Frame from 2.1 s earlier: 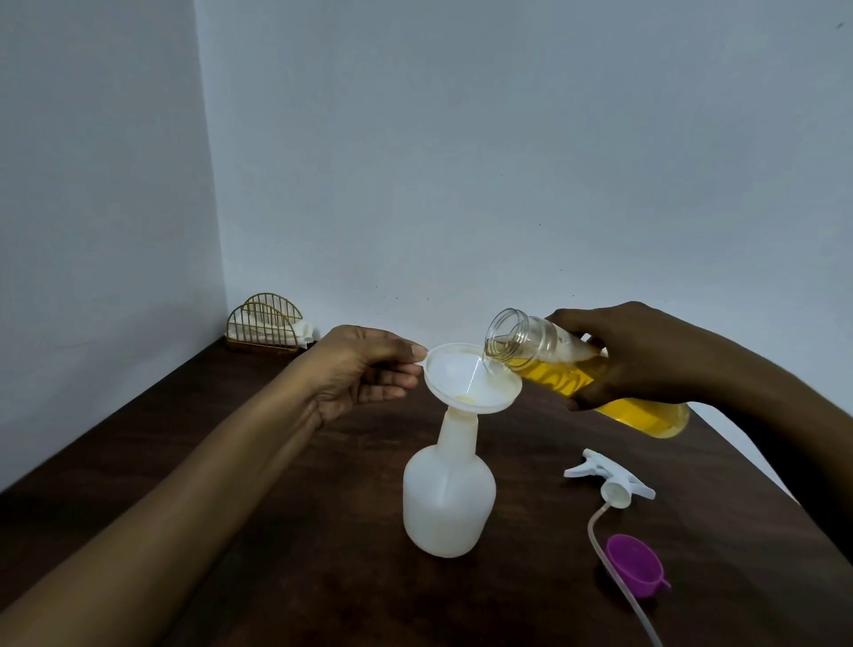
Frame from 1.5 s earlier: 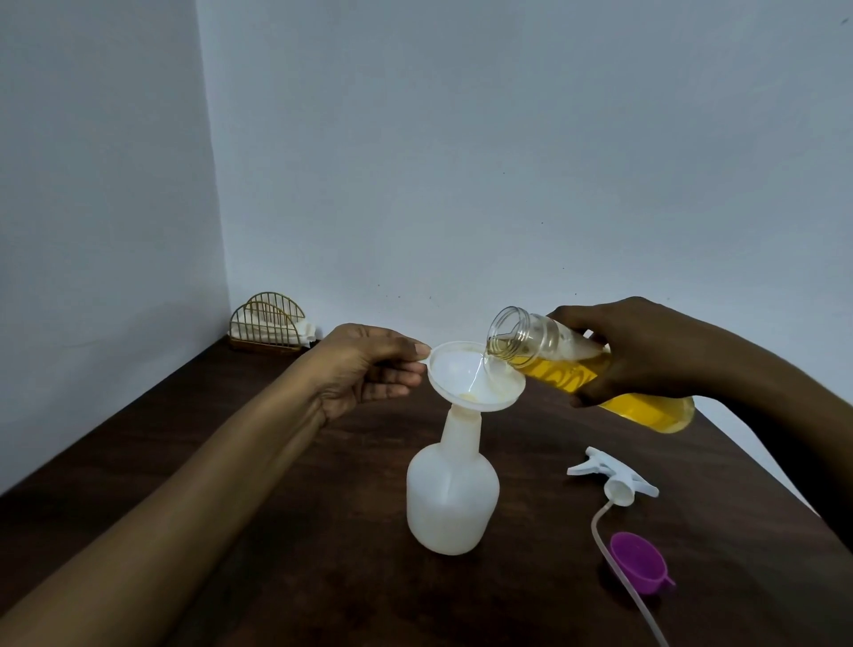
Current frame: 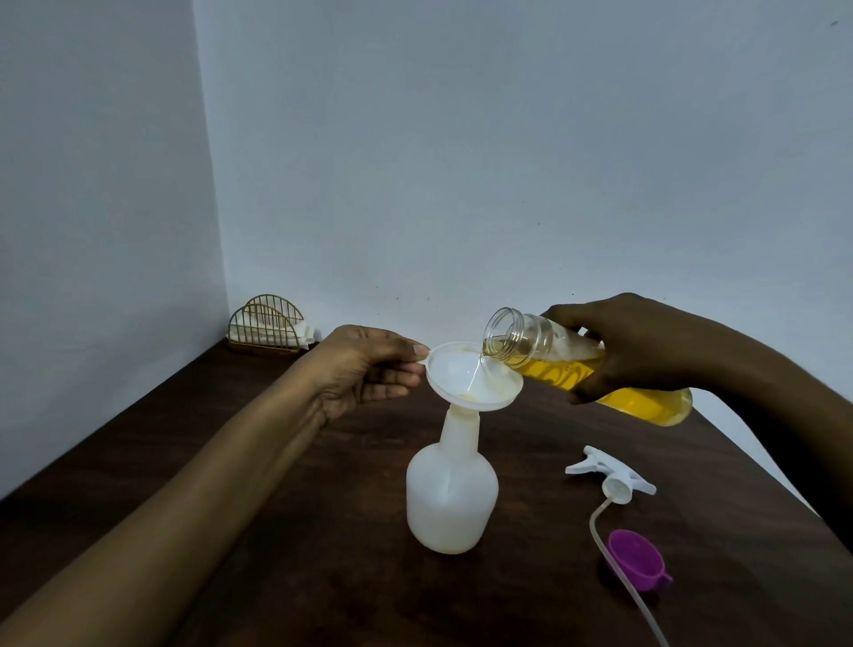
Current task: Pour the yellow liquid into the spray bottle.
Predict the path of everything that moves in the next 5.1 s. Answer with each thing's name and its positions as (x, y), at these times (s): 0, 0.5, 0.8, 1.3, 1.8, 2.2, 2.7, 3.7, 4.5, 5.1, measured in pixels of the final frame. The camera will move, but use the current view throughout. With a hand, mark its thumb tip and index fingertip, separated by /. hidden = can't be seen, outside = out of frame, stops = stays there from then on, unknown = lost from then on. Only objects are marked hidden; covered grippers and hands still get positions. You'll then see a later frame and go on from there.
clear bottle of yellow liquid: (586, 367) (586, 366) (586, 366) (586, 366) (586, 367) (586, 366) (586, 366) (586, 365) (587, 366) (572, 382)

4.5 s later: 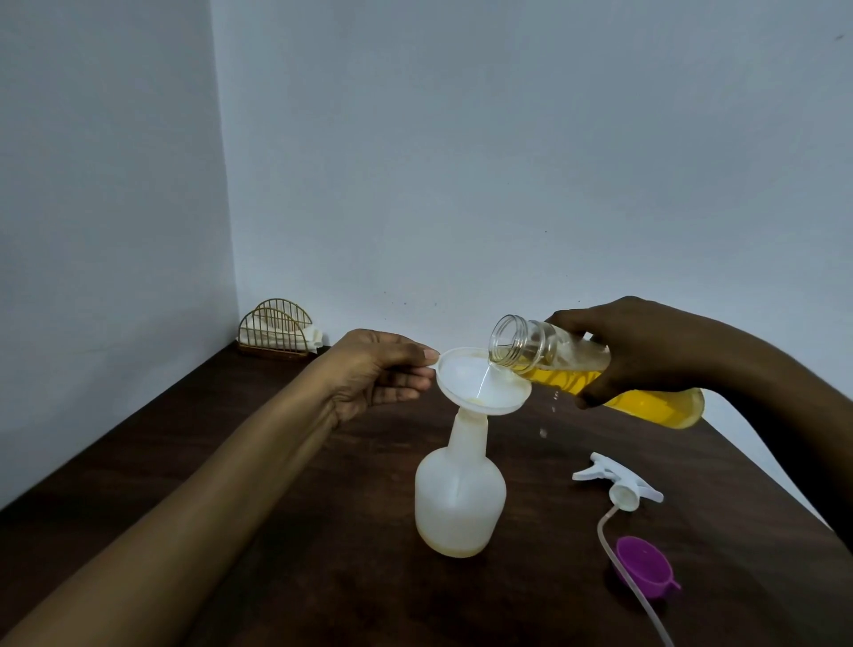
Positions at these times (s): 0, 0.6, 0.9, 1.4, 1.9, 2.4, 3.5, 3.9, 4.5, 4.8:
clear bottle of yellow liquid: (596, 372) (582, 388) (576, 375) (587, 371) (594, 364) stops
right hand: (567, 404)/(543, 343) (560, 406)/(546, 354) (553, 396)/(534, 336) (562, 403)/(547, 348) (569, 397)/(544, 335) (568, 392)/(538, 327) stops

